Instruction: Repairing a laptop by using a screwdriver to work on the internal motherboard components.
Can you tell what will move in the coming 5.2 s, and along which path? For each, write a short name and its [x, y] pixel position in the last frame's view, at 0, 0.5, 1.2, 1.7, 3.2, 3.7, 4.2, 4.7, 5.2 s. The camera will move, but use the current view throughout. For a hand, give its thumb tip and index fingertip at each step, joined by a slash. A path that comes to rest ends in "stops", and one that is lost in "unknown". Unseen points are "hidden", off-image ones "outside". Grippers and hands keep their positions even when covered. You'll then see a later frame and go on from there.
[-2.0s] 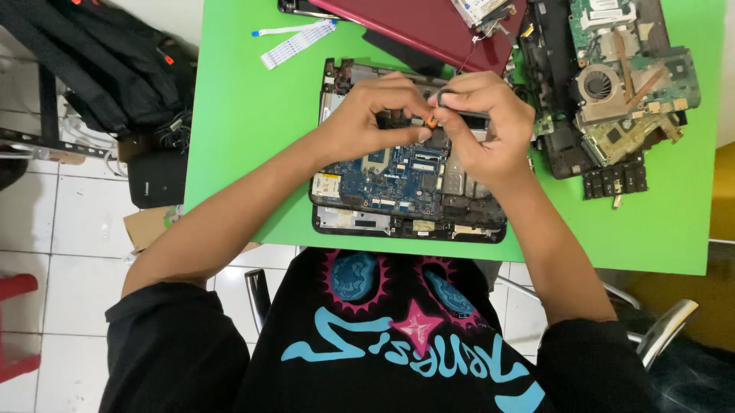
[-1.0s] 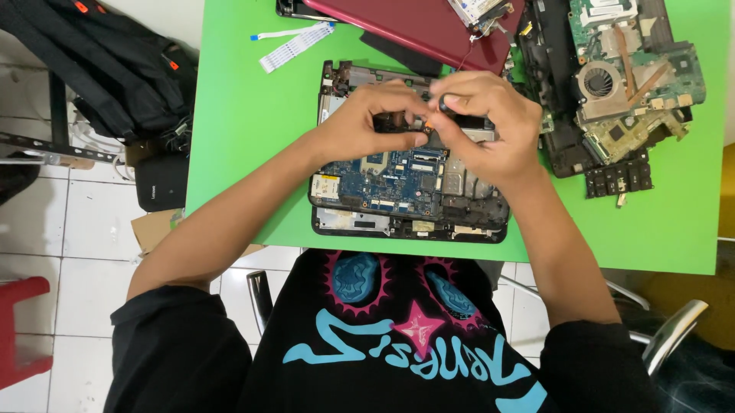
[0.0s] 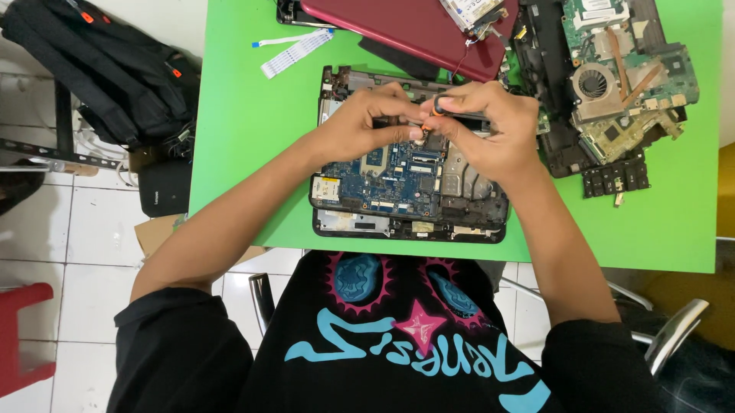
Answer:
orange and black screwdriver: [433, 116] [434, 112] [432, 114] [435, 110] [480, 85] [457, 87] [501, 77] [470, 81] [449, 88]
open laptop base with blue motherboard: [411, 159] [411, 159] [411, 159] [411, 159] [413, 155] [407, 154] [413, 156] [412, 142] [414, 147]
left hand: [420, 134]/[433, 120] [425, 145]/[425, 120] [424, 141]/[424, 128] [426, 138]/[423, 123] [412, 161]/[399, 157] [403, 120]/[410, 98] [394, 125]/[400, 82] [394, 104]/[396, 68] [397, 96]/[397, 84]
right hand: [425, 116]/[442, 105] [431, 110]/[443, 102] [436, 118]/[449, 109] [426, 121]/[448, 107] [508, 53]/[531, 43] [490, 61]/[499, 43] [541, 44]/[536, 52] [513, 62]/[524, 56] [488, 79]/[497, 69]

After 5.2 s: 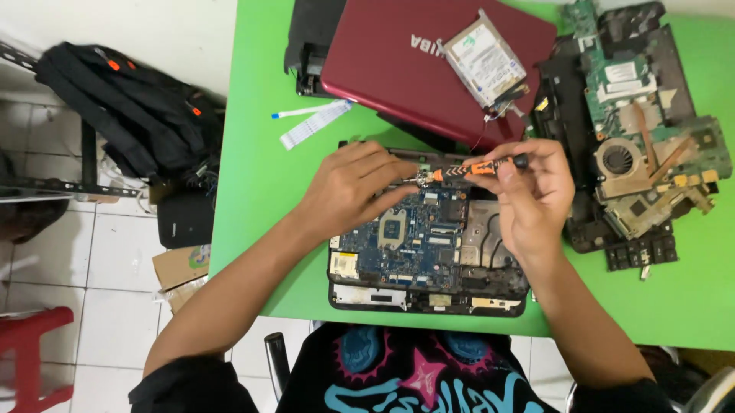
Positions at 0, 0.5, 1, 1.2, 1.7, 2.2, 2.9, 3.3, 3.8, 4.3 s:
orange and black screwdriver: [469, 170] [470, 166] [475, 178] [476, 182] [478, 184] [475, 170] [469, 177] [458, 186] [452, 191] [448, 196]
left hand: [416, 186]/[415, 174] [414, 183]/[422, 176] [421, 187]/[429, 185] [419, 187]/[425, 180] [421, 189]/[426, 189] [426, 194]/[430, 192] [424, 196]/[428, 192] [420, 201]/[422, 195] [418, 203]/[415, 200] [416, 206]/[415, 208]
right hand: [509, 166]/[518, 154] [506, 171]/[497, 142] [503, 179]/[485, 167] [504, 188]/[492, 172] [502, 189]/[500, 189] [497, 170]/[495, 157] [482, 177]/[484, 163] [464, 189]/[467, 175] [460, 193]/[462, 178] [454, 202]/[452, 189]

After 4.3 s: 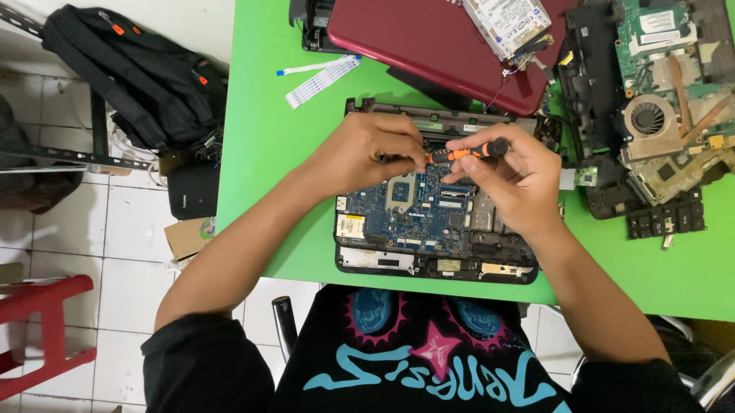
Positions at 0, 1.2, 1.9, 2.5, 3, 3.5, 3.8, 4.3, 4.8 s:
orange and black screwdriver: [458, 154] [501, 129] [498, 131] [495, 131] [492, 133] [484, 141] [474, 143] [464, 150] [466, 150]
left hand: [424, 166]/[424, 167] [426, 148]/[431, 143] [427, 143]/[430, 138] [425, 144]/[423, 141] [429, 146]/[434, 136] [437, 161]/[434, 152] [428, 153]/[426, 154] [425, 160]/[422, 157] [427, 159]/[422, 157]
right hand: [464, 159]/[463, 146] [518, 121]/[519, 111] [521, 138]/[527, 101] [520, 133]/[514, 116] [520, 132]/[513, 119] [508, 132]/[502, 121] [491, 141]/[487, 134] [476, 151]/[476, 142] [483, 147]/[480, 138]

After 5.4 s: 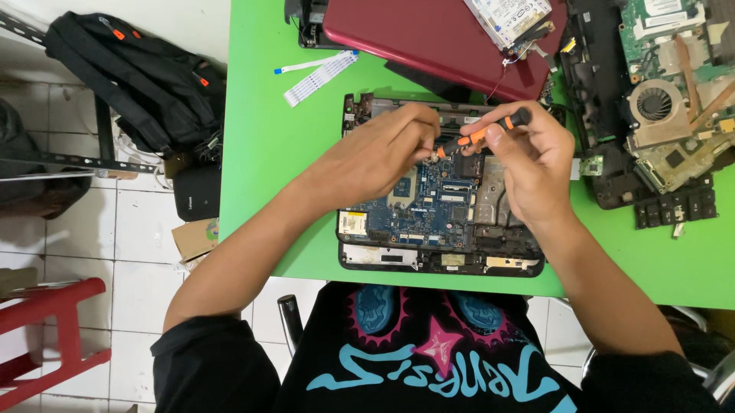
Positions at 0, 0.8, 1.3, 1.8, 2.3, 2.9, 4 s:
orange and black screwdriver: [477, 137] [520, 112] [517, 119] [515, 120] [515, 125] [508, 130] [504, 114]
left hand: [427, 149]/[426, 148] [426, 140]/[429, 110] [426, 141]/[433, 117] [423, 138]/[429, 113] [423, 140]/[429, 116] [421, 137]/[430, 114] [425, 127]/[419, 123]
right hand: [489, 127]/[484, 120] [550, 103]/[543, 97] [546, 112]/[539, 103] [540, 115]/[537, 106] [541, 120]/[536, 112] [527, 126]/[528, 120] [533, 107]/[526, 101]

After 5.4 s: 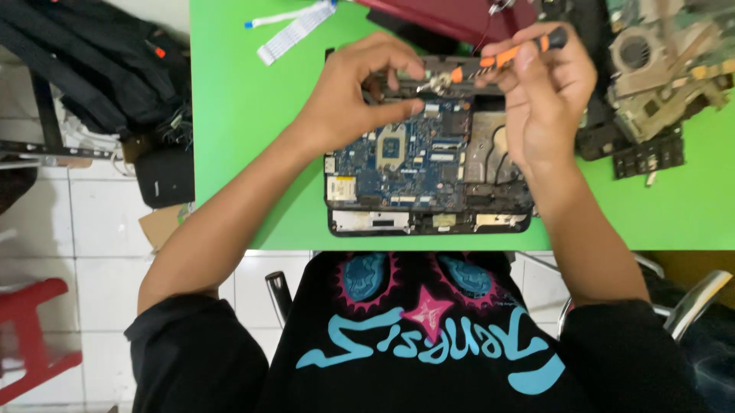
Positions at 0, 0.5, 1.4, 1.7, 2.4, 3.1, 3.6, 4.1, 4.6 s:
orange and black screwdriver: [496, 61] [499, 64] [494, 72] [494, 73] [494, 69] [500, 70] [492, 73] [408, 178] [405, 178]
left hand: [422, 105]/[420, 78] [423, 101]/[416, 95] [422, 107]/[417, 101] [423, 115]/[418, 109] [426, 117]/[420, 113] [427, 114]/[416, 118] [428, 105]/[425, 106] [415, 112]/[404, 109] [412, 112]/[398, 110]
right hand: [521, 47]/[517, 39] [523, 49]/[516, 47] [514, 57]/[508, 53] [514, 56]/[507, 53] [520, 48]/[510, 49] [521, 52]/[511, 53] [510, 53]/[503, 56] [397, 182]/[396, 167] [396, 178]/[396, 164]

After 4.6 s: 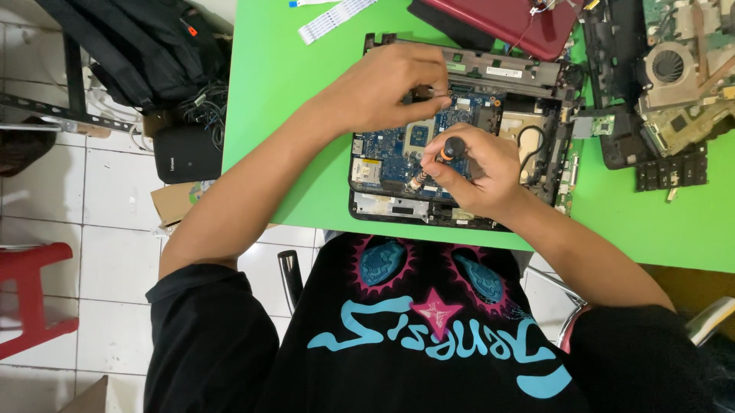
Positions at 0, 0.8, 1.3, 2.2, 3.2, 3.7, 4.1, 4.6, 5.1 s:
orange and black screwdriver: [436, 163] [430, 173] [444, 158] [552, 85] [537, 86] [531, 91] [539, 87] [539, 83] [540, 75]
left hand: [448, 102]/[434, 99] [448, 102]/[434, 100] [447, 102]/[434, 101] [473, 128]/[466, 126] [479, 113]/[485, 104] [481, 117]/[480, 110] [476, 97]/[488, 92] [479, 123]/[487, 97] [480, 110]/[485, 90]
right hand: [428, 162]/[429, 149] [413, 183]/[421, 160] [439, 158]/[436, 149] [590, 63]/[571, 67] [565, 71]/[549, 74] [555, 74]/[544, 75] [575, 71]/[550, 66] [584, 75]/[562, 37] [555, 78]/[547, 64]

